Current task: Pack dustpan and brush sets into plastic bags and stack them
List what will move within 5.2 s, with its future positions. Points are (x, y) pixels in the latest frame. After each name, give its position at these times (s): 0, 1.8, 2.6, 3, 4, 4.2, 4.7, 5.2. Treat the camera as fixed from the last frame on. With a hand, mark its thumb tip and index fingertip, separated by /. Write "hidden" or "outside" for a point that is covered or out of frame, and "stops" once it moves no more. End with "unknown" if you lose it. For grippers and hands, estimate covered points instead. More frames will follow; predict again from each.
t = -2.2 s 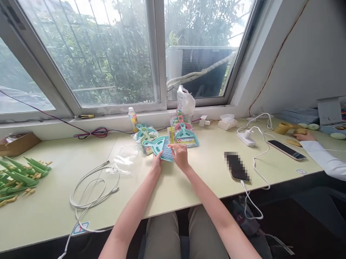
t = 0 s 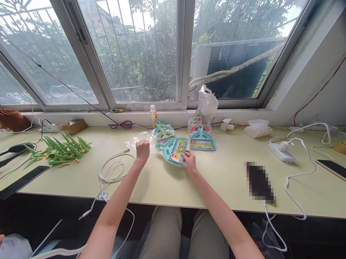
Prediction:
teal dustpan and brush set: (174, 150) (178, 143) (182, 145) (182, 143) (180, 144) (181, 144) (178, 142) (173, 143)
clear plastic bag: (139, 142) (173, 141) (182, 146) (182, 145) (180, 146) (181, 145) (178, 144) (173, 144)
left hand: (147, 144)/(152, 147) (177, 150)/(169, 142) (181, 155)/(172, 143) (181, 156)/(174, 144) (177, 150)/(177, 147) (178, 151)/(177, 147) (175, 150)/(172, 144) (168, 149)/(168, 146)
right hand: (179, 152)/(184, 151) (183, 152)/(187, 150) (192, 146)/(195, 147) (188, 148)/(191, 146) (186, 149)/(189, 146) (186, 149)/(189, 147) (189, 146)/(189, 148) (189, 150)/(186, 146)

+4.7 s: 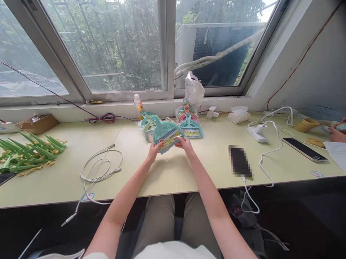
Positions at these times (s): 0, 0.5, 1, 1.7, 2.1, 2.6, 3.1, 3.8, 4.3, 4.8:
teal dustpan and brush set: (166, 134) (161, 134) (168, 137) (172, 134) (168, 136) (155, 133) (152, 125) stops
clear plastic bag: (166, 135) (161, 136) (167, 139) (172, 136) (168, 137) (155, 134) (152, 126) stops
yellow printed label card: (170, 140) (165, 140) (177, 143) (180, 141) (170, 143) (155, 140) (152, 127) (159, 129) stops
teal dustpan: (191, 128) (191, 128) (191, 128) (191, 128) (191, 128) (191, 128) (191, 128) (191, 128) (191, 132) (173, 131)
teal hand brush: (190, 127) (190, 127) (190, 127) (190, 127) (190, 127) (190, 127) (190, 127) (190, 127) (190, 129) (172, 128)
clear plastic bag: (191, 129) (191, 129) (191, 129) (191, 129) (191, 129) (191, 129) (191, 129) (191, 129) (191, 133) (173, 132)
yellow printed label card: (191, 133) (191, 133) (191, 133) (191, 133) (191, 133) (191, 133) (191, 133) (191, 133) (191, 137) (174, 138)
left hand: (164, 142)/(160, 136) (157, 141)/(156, 139) (164, 143)/(163, 142) (171, 150)/(158, 130) (161, 144)/(160, 142) (148, 140)/(146, 138) (146, 133)/(142, 130) (157, 134)/(158, 135) (159, 134)/(159, 136) unknown
right hand: (178, 137)/(177, 139) (178, 140)/(174, 137) (179, 137)/(175, 136) (182, 136)/(183, 134) (179, 140)/(181, 137) (165, 138)/(166, 133) (163, 130)/(163, 126) (179, 125)/(178, 119) (204, 137)/(202, 135) (189, 134)/(186, 132)

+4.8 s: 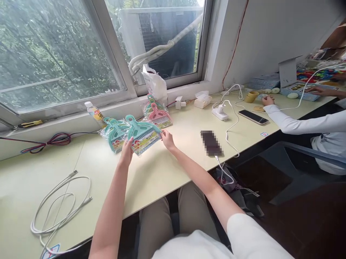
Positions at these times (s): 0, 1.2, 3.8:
teal hand brush: (142, 132) (142, 136) (166, 137)
clear plastic bag: (144, 136) (145, 139) (92, 179)
yellow printed label card: (146, 142) (148, 144) (192, 127)
right hand: (161, 133)/(158, 132) (154, 135)/(153, 132) (157, 135)/(161, 137)

